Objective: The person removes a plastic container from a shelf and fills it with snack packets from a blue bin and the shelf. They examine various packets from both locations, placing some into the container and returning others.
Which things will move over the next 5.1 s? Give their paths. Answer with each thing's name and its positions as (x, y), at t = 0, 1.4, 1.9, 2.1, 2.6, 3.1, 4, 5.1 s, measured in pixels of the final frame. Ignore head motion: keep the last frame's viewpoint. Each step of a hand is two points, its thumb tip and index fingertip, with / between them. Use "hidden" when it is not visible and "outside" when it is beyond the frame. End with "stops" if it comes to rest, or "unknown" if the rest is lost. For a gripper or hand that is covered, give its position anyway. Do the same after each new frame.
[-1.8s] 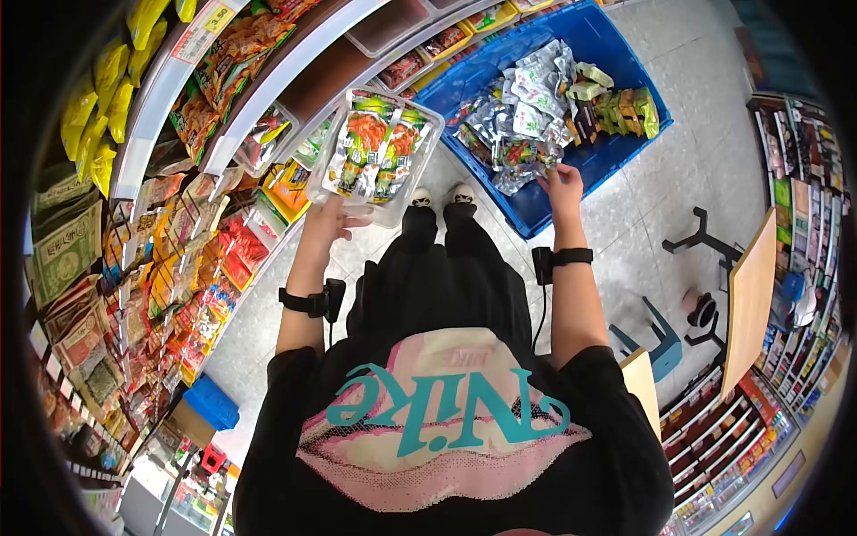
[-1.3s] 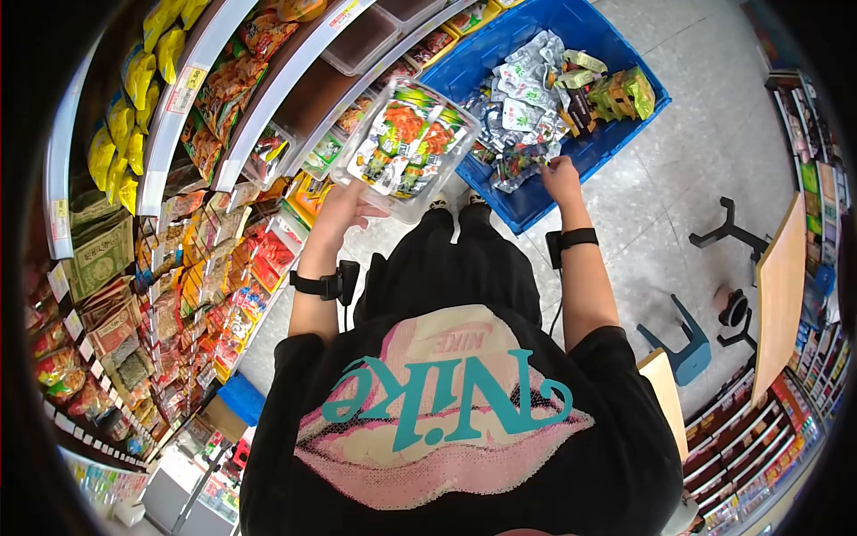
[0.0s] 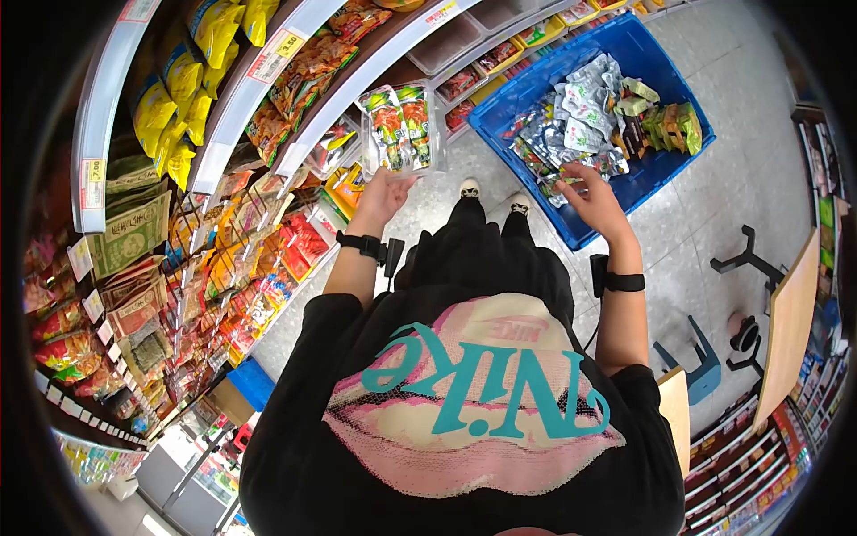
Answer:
clear plastic container of snack packets: (399, 130) (383, 93) stops
left hand: (388, 167)/(402, 168) (381, 103)/(399, 97) (377, 110)/(396, 106) (377, 112)/(396, 121) (397, 108)/(386, 90) (411, 120)/(385, 104) (397, 111)/(391, 100) (383, 99)/(354, 106)

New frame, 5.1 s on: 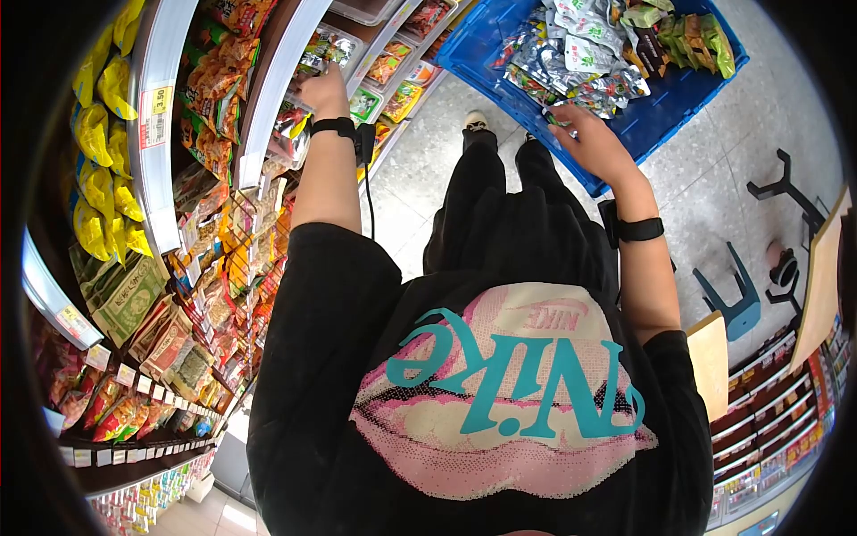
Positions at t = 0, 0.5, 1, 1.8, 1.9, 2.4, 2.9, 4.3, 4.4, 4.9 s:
left hand: (335, 64)/(307, 81) (323, 50)/(318, 64) (333, 42)/(317, 50) (316, 78)/(310, 81) (318, 77)/(311, 81) (315, 68)/(309, 73) (300, 84)/(296, 89) (351, 83)/(312, 62) (350, 88)/(312, 64) (391, 104)/(379, 87)
right hand: (553, 128)/(556, 112) (555, 130)/(558, 115) (554, 128)/(556, 114) (553, 127)/(555, 113) (553, 129)/(556, 114) (556, 133)/(559, 120) (557, 134)/(559, 121) (568, 133)/(571, 118) (575, 130)/(577, 119) (553, 106)/(558, 103)

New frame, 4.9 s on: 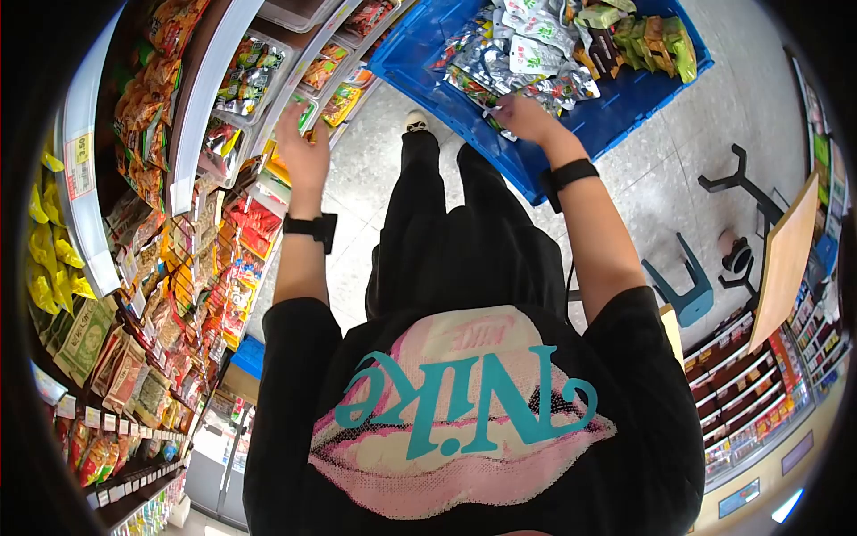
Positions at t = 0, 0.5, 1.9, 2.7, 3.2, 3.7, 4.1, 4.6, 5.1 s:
white, green and orange snack packet: hidden hidden (486, 77) (416, 121) (429, 132) (417, 156) (421, 145) (400, 103) (260, 88)
left hand: (319, 118)/(306, 101) (365, 171)/(366, 156) (380, 162)/(382, 148) (421, 108)/(446, 100) (428, 121)/(446, 110) (405, 115)/(415, 107) (408, 112)/(422, 106) (416, 130)/(414, 116) (272, 97)/(261, 98)
right hand: (493, 112)/(498, 108) (489, 111)/(492, 88) (505, 91)/(507, 92) (477, 137)/(483, 111) (462, 168)/(481, 173) (457, 182)/(480, 179) (463, 172)/(483, 172) (470, 151)/(469, 135) (478, 148)/(471, 134)

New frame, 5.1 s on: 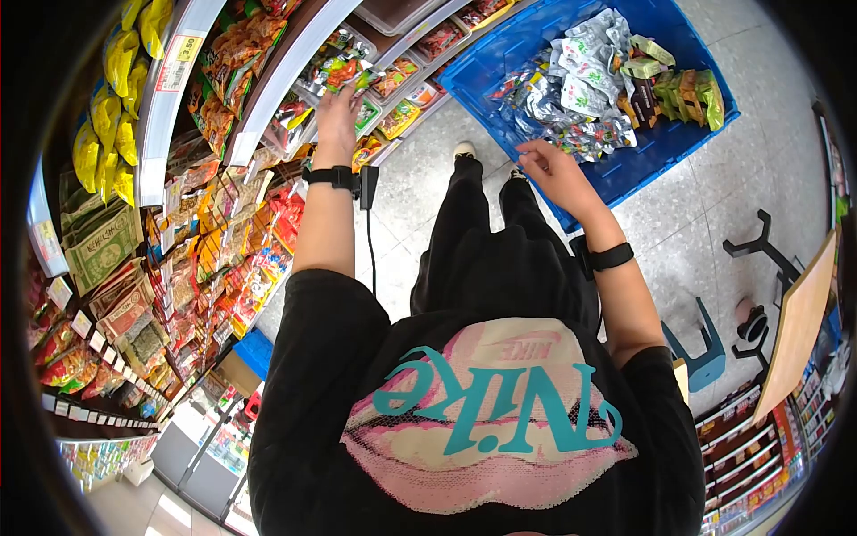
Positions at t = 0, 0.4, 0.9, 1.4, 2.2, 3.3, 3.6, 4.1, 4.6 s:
white, green and orange snack packet: (341, 74) (342, 59) stops
white, green and orange snack packet: hidden hidden hidden hidden (538, 107) (545, 81) (505, 100) (490, 130) (477, 132)
left hand: (352, 84)/(339, 84) (334, 61)/(322, 63) (337, 65)/(322, 60) (344, 63)/(335, 53) (346, 64)/(339, 55) (443, 89)/(443, 74) (510, 106)/(509, 105) (493, 125)/(498, 124) (490, 154)/(488, 144)
right hand: (526, 163)/(521, 151) (529, 162)/(524, 150) (526, 151)/(524, 142) (550, 146)/(553, 142) (536, 130)/(541, 122) (557, 133)/(561, 106) (524, 182)/(503, 145) (525, 158)/(525, 155) (505, 150)/(505, 141)

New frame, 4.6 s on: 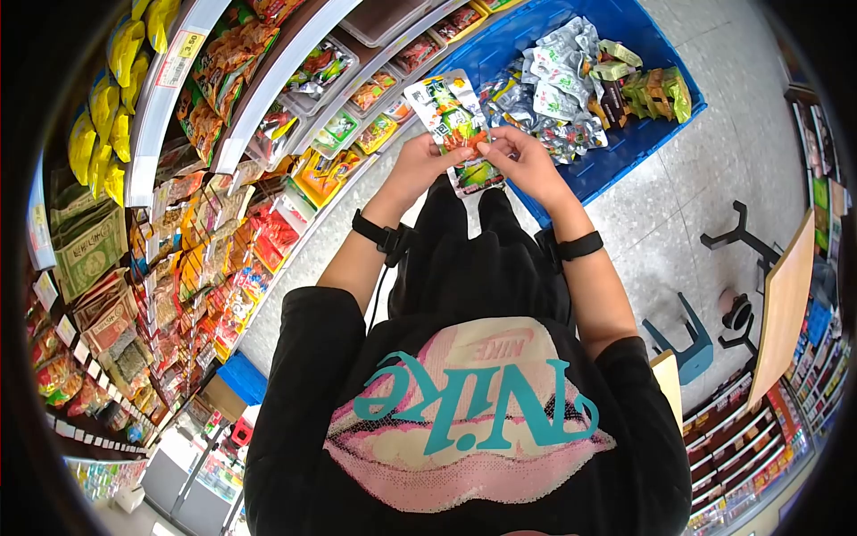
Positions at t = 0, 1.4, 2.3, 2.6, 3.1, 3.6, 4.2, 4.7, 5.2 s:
white, green and orange snack packet: (457, 133) (310, 82) (322, 69) (326, 73) (325, 78) (325, 78) (325, 78) (325, 78) hidden
white, green and orange snack packet: hidden hidden hidden hidden (509, 107) (506, 114) (458, 112) (445, 111) (365, 87)
left hand: (470, 151)/(467, 144) (309, 101)/(286, 106) (322, 84)/(300, 68) (326, 94)/(310, 81) (380, 153)/(385, 140) (385, 162)/(391, 152) (443, 112)/(451, 122) (431, 134)/(437, 131) (362, 112)/(365, 114)
right hand: (484, 149)/(483, 141) (506, 145)/(498, 140) (515, 137)/(508, 132) (522, 144)/(521, 146) (503, 121)/(511, 110) (502, 131)/(512, 128) (480, 162)/(468, 140) (459, 155)/(467, 156) (450, 159)/(450, 148)

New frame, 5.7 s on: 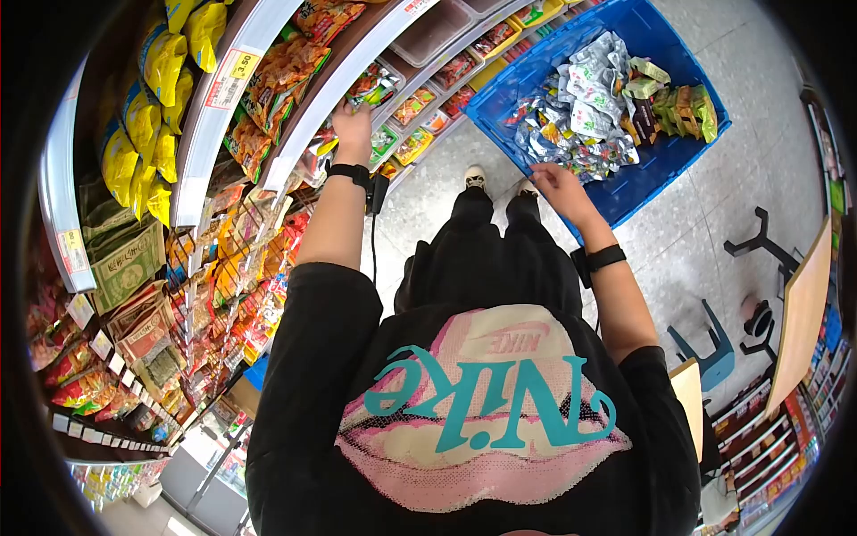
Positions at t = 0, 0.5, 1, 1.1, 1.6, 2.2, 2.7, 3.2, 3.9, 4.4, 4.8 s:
white, green and orange snack packet: hidden hidden hidden hidden (546, 153) (556, 144) (504, 128) (461, 147) (455, 156) (463, 147) (475, 158)
left hand: (371, 100)/(347, 91) (378, 97)/(346, 83) (384, 99)/(366, 79) (382, 107)/(367, 86) (411, 185)/(411, 170) (440, 168)/(442, 156) (501, 135)/(509, 140) (453, 146)/(457, 142) (452, 138)/(457, 134) (477, 164)/(472, 151) (482, 182)/(480, 152)
right hand: (535, 178)/(533, 170) (531, 163)/(529, 157) (554, 178)/(557, 174) (554, 182)/(558, 179) (547, 169)/(553, 160) (565, 172)/(567, 144) (537, 190)/(529, 156) (506, 160)/(510, 147) (484, 184)/(492, 188) (492, 173)/(499, 179) (493, 170)/(499, 172)

